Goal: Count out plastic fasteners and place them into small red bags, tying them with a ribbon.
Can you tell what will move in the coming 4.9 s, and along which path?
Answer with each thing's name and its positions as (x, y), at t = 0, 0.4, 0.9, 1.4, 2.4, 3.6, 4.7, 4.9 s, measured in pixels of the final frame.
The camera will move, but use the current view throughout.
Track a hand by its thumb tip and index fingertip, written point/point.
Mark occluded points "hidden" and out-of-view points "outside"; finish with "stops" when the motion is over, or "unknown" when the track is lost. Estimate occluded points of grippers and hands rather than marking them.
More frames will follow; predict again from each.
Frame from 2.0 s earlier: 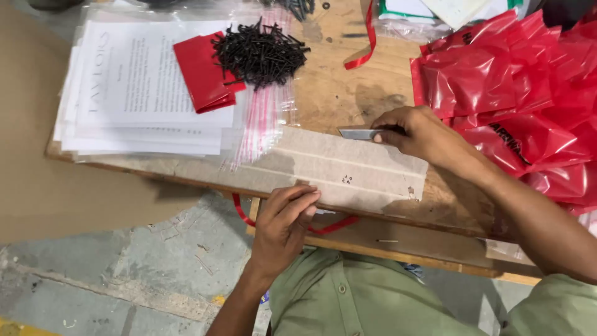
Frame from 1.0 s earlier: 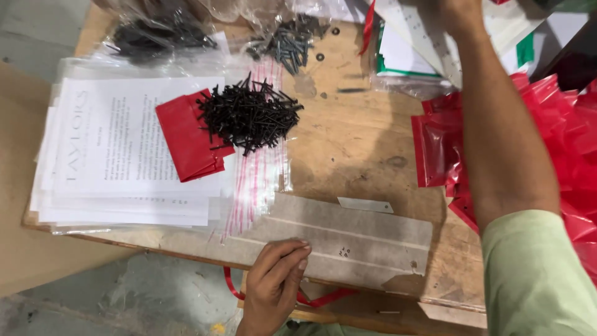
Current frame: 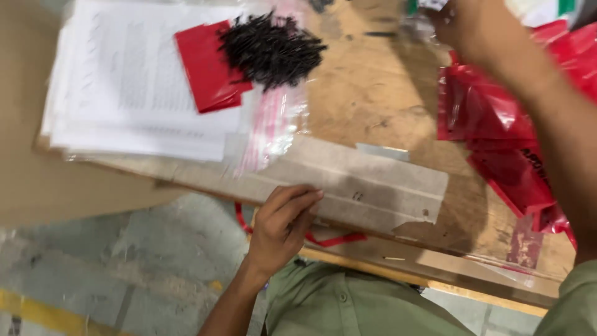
flat metal cutter blade: (382, 152) (382, 152) (382, 152) (382, 152) (469, 214) (521, 252) stops
wooden drawer: (401, 263) (401, 263) (401, 263) (401, 263) (401, 263) (408, 270) (379, 270) (371, 261)
looped red ribbon: (246, 228) (246, 228) (246, 228) (246, 228) (246, 228) (246, 228) (284, 239) (266, 240)
handful of black screws: hidden (310, 61) (342, 110) (372, 139) (371, 131) stops
left hand: (315, 208)/(320, 194) (316, 222)/(318, 208) (317, 186)/(319, 169) (354, 159)/(362, 138) (342, 147)/(351, 136) (350, 153)/(354, 144) (273, 242)/(279, 231) (255, 244)/(260, 233)

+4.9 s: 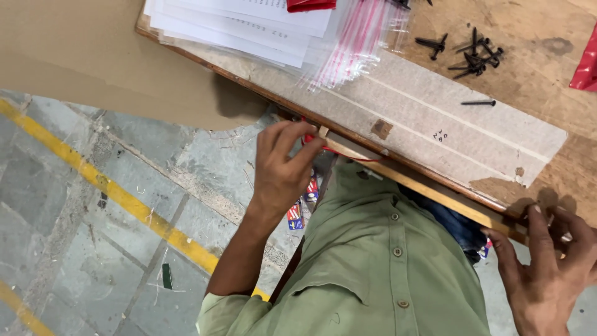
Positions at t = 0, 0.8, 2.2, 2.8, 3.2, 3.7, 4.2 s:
looped red ribbon: (326, 147) (311, 176) hidden hidden hidden hidden hidden
handful of black screws: (478, 56) (478, 56) (474, 54) (466, 71) (463, 87) (455, 98) (420, 149)
left hand: (313, 153)/(321, 141) (304, 171)/(311, 170) (451, 85)/(473, 66) (420, 106)/(463, 81) (432, 107)/(458, 94) (410, 115)/(420, 96) (393, 129)/(436, 123)
right hand: (498, 237)/(537, 215) (488, 221)/(538, 200) (489, 135)/(496, 121) (483, 125)/(492, 113) (485, 140)/(498, 126) (494, 156)/(506, 145) (440, 171)/(450, 156)

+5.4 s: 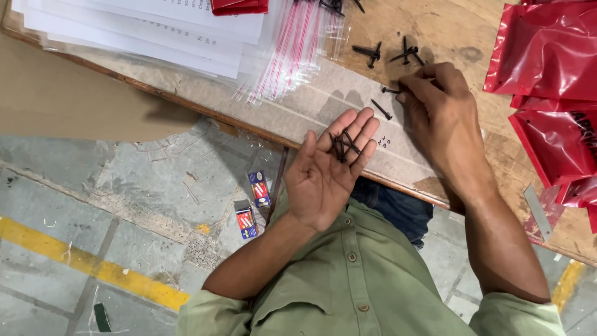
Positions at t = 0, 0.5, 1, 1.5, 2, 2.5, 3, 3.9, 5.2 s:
handful of black screws: (342, 146) (341, 146) (343, 146) (342, 145) (341, 146) (336, 151) (332, 153) (365, 133) (358, 135)
left hand: (308, 131)/(355, 110) (308, 132)/(353, 112) (309, 133)/(354, 113) (310, 133)/(354, 111) (308, 134)/(354, 112) (302, 137)/(346, 117) (300, 141)/(341, 119) (329, 121)/(372, 99) (332, 123)/(364, 104)
right hand: (404, 97)/(403, 78) (411, 114)/(422, 105) (437, 65)/(439, 63) (448, 84)/(449, 75) (427, 96)/(433, 85) (380, 118)/(389, 103) (391, 119)/(399, 101) (410, 122)/(405, 116) (376, 145)/(385, 120)

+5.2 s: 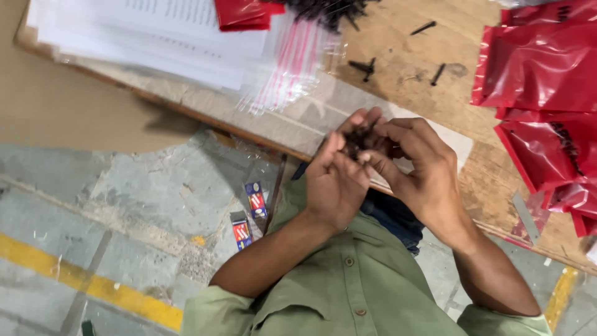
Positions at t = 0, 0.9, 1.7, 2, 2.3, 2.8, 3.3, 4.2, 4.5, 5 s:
handful of black screws: (356, 142) (351, 143) (349, 145) (348, 146) (355, 139) (433, 116) (486, 121) outside outside outside
small red plastic bag: (536, 69) (536, 69) (536, 69) (536, 69) (536, 69) (536, 69) (536, 69) (537, 62) (522, 91) (520, 99)
left hand: (331, 131)/(361, 114) (327, 133)/(357, 116) (327, 133)/(356, 115) (325, 133)/(355, 116) (332, 126)/(360, 108) (433, 100)/(451, 91) outside (540, 36)/(566, 47) (538, 74)/(553, 78) (537, 79)/(554, 79)
right hand: (374, 151)/(382, 128) (440, 37)/(443, 31) (380, 81)/(369, 62) (382, 86)/(386, 70) (395, 115)/(391, 97) (454, 87)/(426, 72) (501, 104)/(491, 81) outside outside outside

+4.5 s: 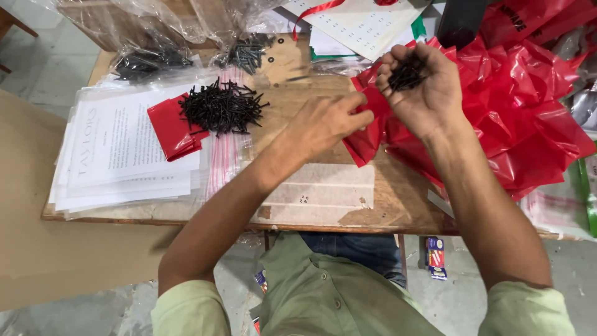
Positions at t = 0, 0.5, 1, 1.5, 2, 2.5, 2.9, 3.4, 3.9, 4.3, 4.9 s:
handful of black screws: (407, 73) (387, 82) (388, 87) (387, 89) (377, 105) hidden hidden hidden hidden hidden hidden
small red plastic bag: (368, 126) (362, 132) (363, 136) (364, 133) (362, 133) (343, 129) (337, 130) (331, 126) (319, 145) (321, 149) (317, 140)
left hand: (356, 115)/(366, 113) (350, 119)/(357, 115) (352, 121)/(361, 116) (354, 128)/(361, 120) (351, 124)/(362, 117) (337, 131)/(343, 122) (318, 143)/(326, 114) (316, 125)/(306, 112) (310, 167)/(309, 124) (313, 159)/(313, 131) (304, 149)/(308, 133)
right hand: (427, 45)/(404, 52) (397, 53)/(381, 63) (400, 53)/(388, 68) (396, 57)/(385, 71) (399, 58)/(376, 74) (370, 121)/(359, 102) (377, 133)/(351, 126) (352, 127)/(361, 109) (320, 152)/(315, 143) (321, 161)/(318, 142) (320, 156)/(318, 137)

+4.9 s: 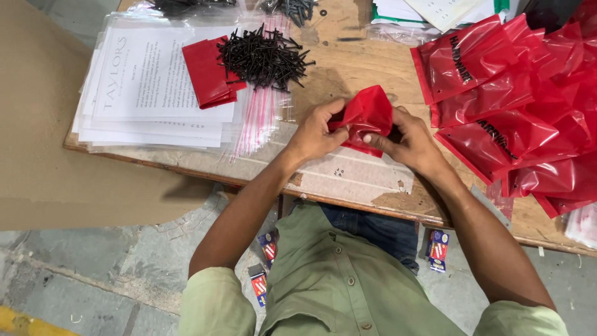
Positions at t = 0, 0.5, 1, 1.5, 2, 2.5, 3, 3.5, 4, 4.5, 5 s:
small red plastic bag: (367, 119) (364, 122) (366, 118) (370, 137) (369, 137) (371, 143) (364, 132) (366, 136) (366, 151) (370, 148) (372, 118)
left hand: (353, 127)/(360, 110) (367, 145)/(367, 101) (366, 144)/(365, 95) (361, 143)/(367, 102) (359, 140)/(362, 110) (360, 140)/(363, 114) (356, 126)/(354, 113) (358, 139)/(359, 107) (364, 147)/(368, 113) (362, 145)/(367, 122) (355, 118)/(357, 118)
right hand: (370, 137)/(371, 117) (370, 147)/(376, 121) (371, 142)/(374, 119) (377, 144)/(376, 127) (383, 144)/(375, 124) (374, 149)/(373, 129) (371, 142)/(372, 126) (379, 142)/(374, 121) (373, 149)/(373, 127) (374, 146)/(370, 126) (396, 113)/(398, 107)

